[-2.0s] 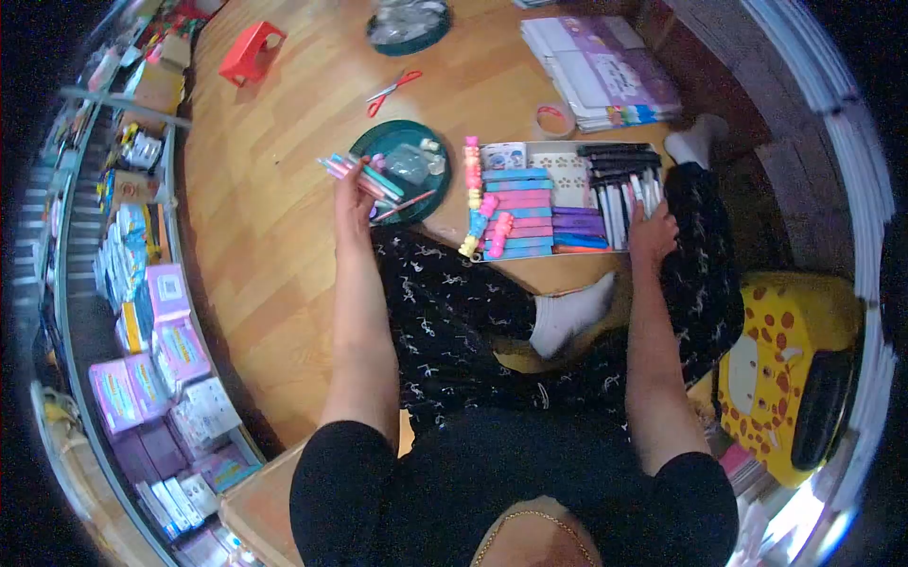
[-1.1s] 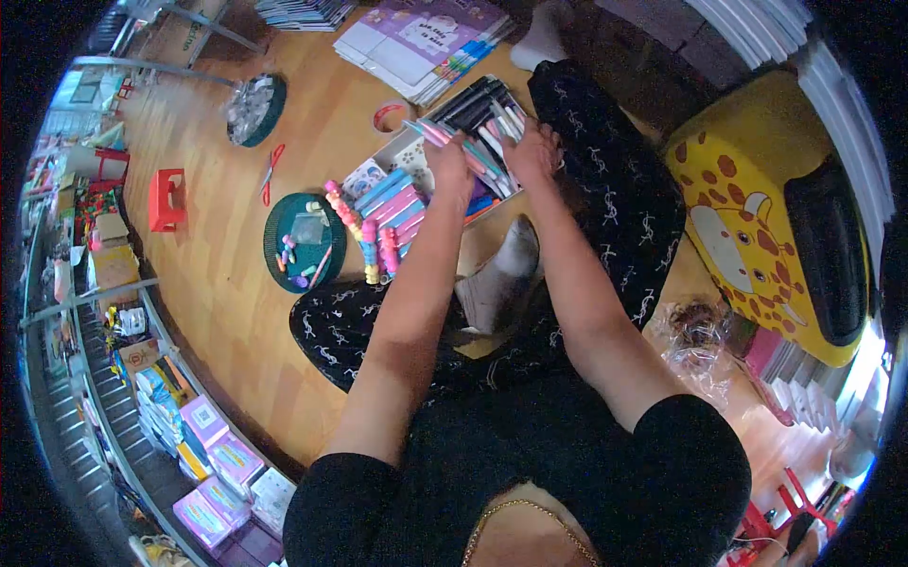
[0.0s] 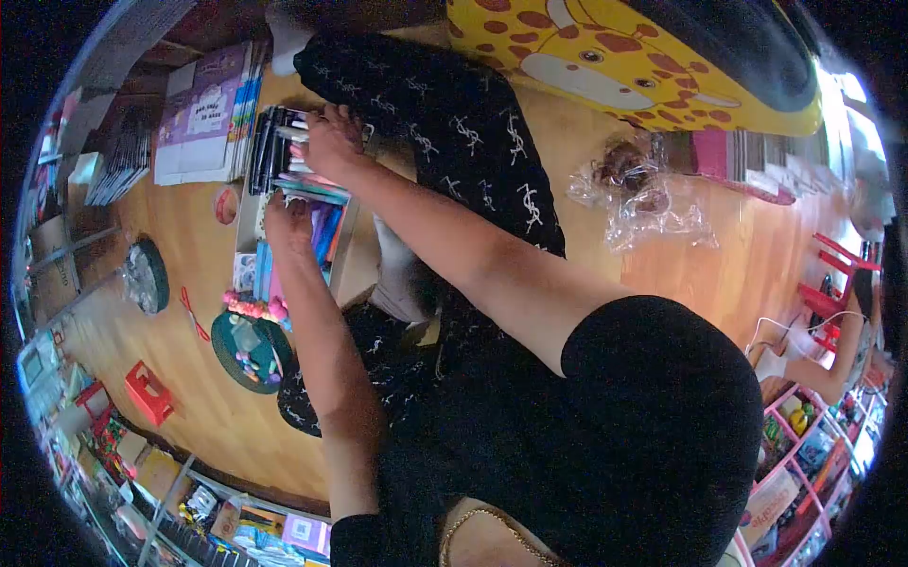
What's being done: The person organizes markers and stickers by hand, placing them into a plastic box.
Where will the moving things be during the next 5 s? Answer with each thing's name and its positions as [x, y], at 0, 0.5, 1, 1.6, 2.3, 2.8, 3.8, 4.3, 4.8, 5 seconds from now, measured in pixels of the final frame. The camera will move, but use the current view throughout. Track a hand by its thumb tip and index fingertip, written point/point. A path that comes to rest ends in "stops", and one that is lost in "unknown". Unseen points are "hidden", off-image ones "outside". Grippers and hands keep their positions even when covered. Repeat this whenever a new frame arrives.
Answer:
small clear plastic bag: [245, 336] [245, 336] [245, 336] [245, 336] [245, 336] [245, 336] [219, 362] [221, 363] [236, 344] [237, 344]
left hand: [280, 190]/[285, 183] [268, 172]/[256, 169] [253, 258]/[245, 250] [249, 383]/[249, 380] [250, 383]/[248, 380] [245, 392]/[247, 387] [223, 373]/[213, 374] [223, 375]/[217, 373] [246, 355]/[235, 362] [253, 341]/[235, 347]
right hand: [298, 149]/[314, 117] [300, 148]/[312, 117] [296, 150]/[313, 119] [308, 146]/[314, 120] [299, 83]/[308, 61] [313, 86]/[325, 43] stops

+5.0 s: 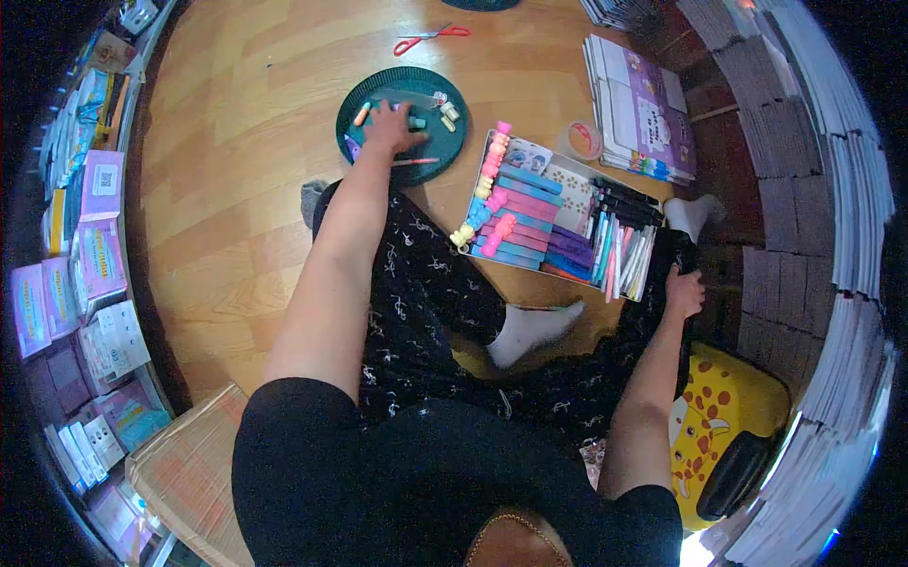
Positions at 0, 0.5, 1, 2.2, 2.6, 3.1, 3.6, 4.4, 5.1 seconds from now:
teal mini highlighter: [417, 123] [426, 131] [545, 149] [568, 206] [568, 206] [568, 206] [568, 206] hidden hidden
thin pink pen: [411, 162] [411, 162] [411, 162] [411, 162] [414, 137] [419, 132] [380, 99] [590, 182] [593, 171]
left hand: [422, 136]/[409, 104] [408, 134]/[416, 113] [546, 160]/[536, 137] [381, 145]/[377, 136] [386, 148]/[379, 139] [385, 147]/[379, 139] [376, 123]/[370, 123] [589, 208]/[574, 196] [425, 113]/[415, 109]

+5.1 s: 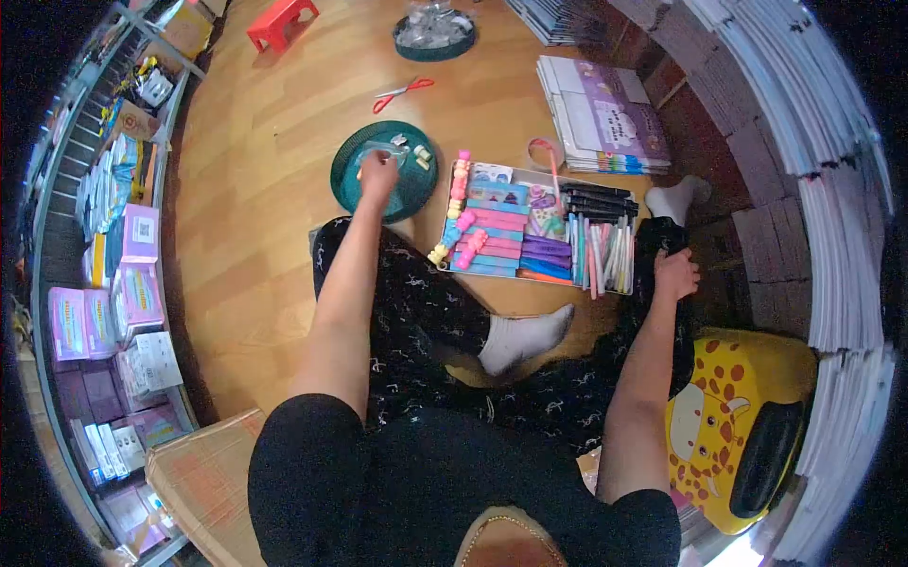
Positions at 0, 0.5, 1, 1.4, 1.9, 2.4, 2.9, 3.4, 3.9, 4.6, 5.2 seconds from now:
pale yellow mini highlighter: [423, 163] [427, 160] [433, 156] [438, 153] [542, 219] [542, 219] [542, 219] [542, 219] hidden hidden hidden
pink bear-shaped stacking highlighter: [471, 248] [471, 248] [471, 248] [471, 248] [470, 251] [484, 199] [510, 197] stops
pink, blue and yellow stacking highlighter: [451, 237] [451, 237] [451, 237] [451, 237] [451, 237] [451, 237] [453, 233] [454, 229] [488, 194] [500, 192] [500, 192]
grey cloth: [316, 243] [316, 243] [316, 243] [316, 243] [316, 243] [316, 243] [316, 243] [316, 243] [316, 243] [316, 243] [316, 207]
left hand: [394, 156]/[387, 155] [420, 170]/[423, 151] [400, 187]/[404, 177] [445, 160]/[446, 150] [494, 231]/[490, 214] [492, 189]/[478, 173] [491, 195]/[473, 183] [458, 240]/[450, 224] [486, 201]/[493, 185] [300, 255]/[287, 249] [313, 212]/[319, 211]

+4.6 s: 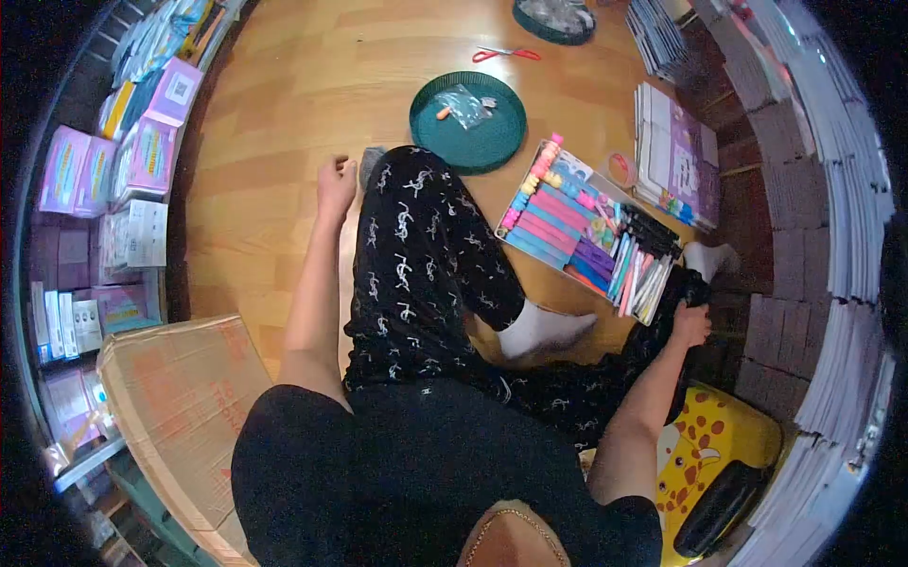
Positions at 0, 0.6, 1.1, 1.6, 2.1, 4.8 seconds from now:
grey cloth: [370, 164] [385, 126] [506, 104] [518, 197] [551, 180] hidden
rectangular box of markers: [587, 231] [587, 231] [587, 231] [585, 237] [604, 228] [612, 232]
left hand: [355, 168]/[343, 157] [380, 130]/[385, 132] [505, 108]/[506, 101] [520, 210]/[517, 204] [559, 191]/[552, 178] unknown
right hand: [683, 299]/[703, 309] [679, 309]/[700, 316] [683, 309]/[701, 315] [653, 281]/[671, 287] [657, 278]/[673, 290] unknown

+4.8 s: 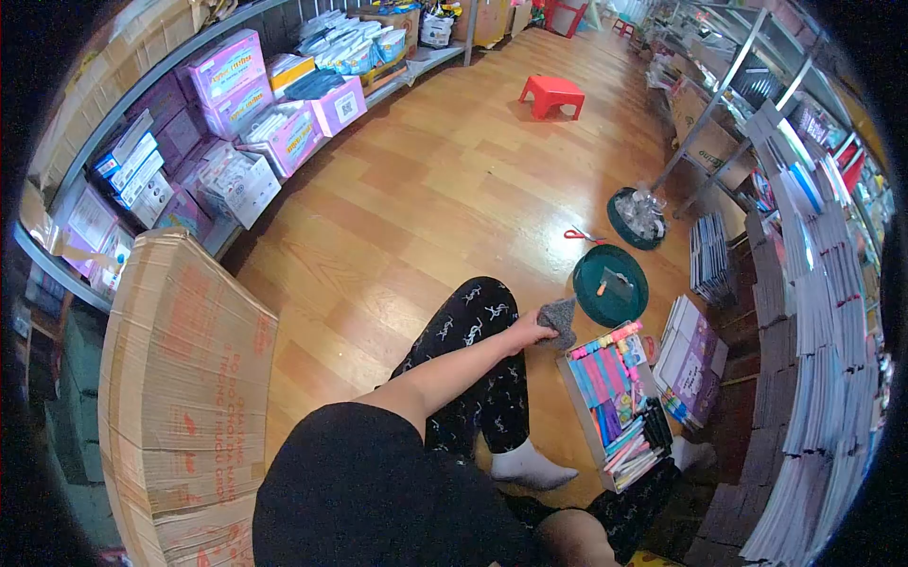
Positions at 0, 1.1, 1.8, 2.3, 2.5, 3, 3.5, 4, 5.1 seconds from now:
grey cloth: hidden [559, 323] [559, 323] [555, 321] [554, 319] [441, 253] [321, 373] stops

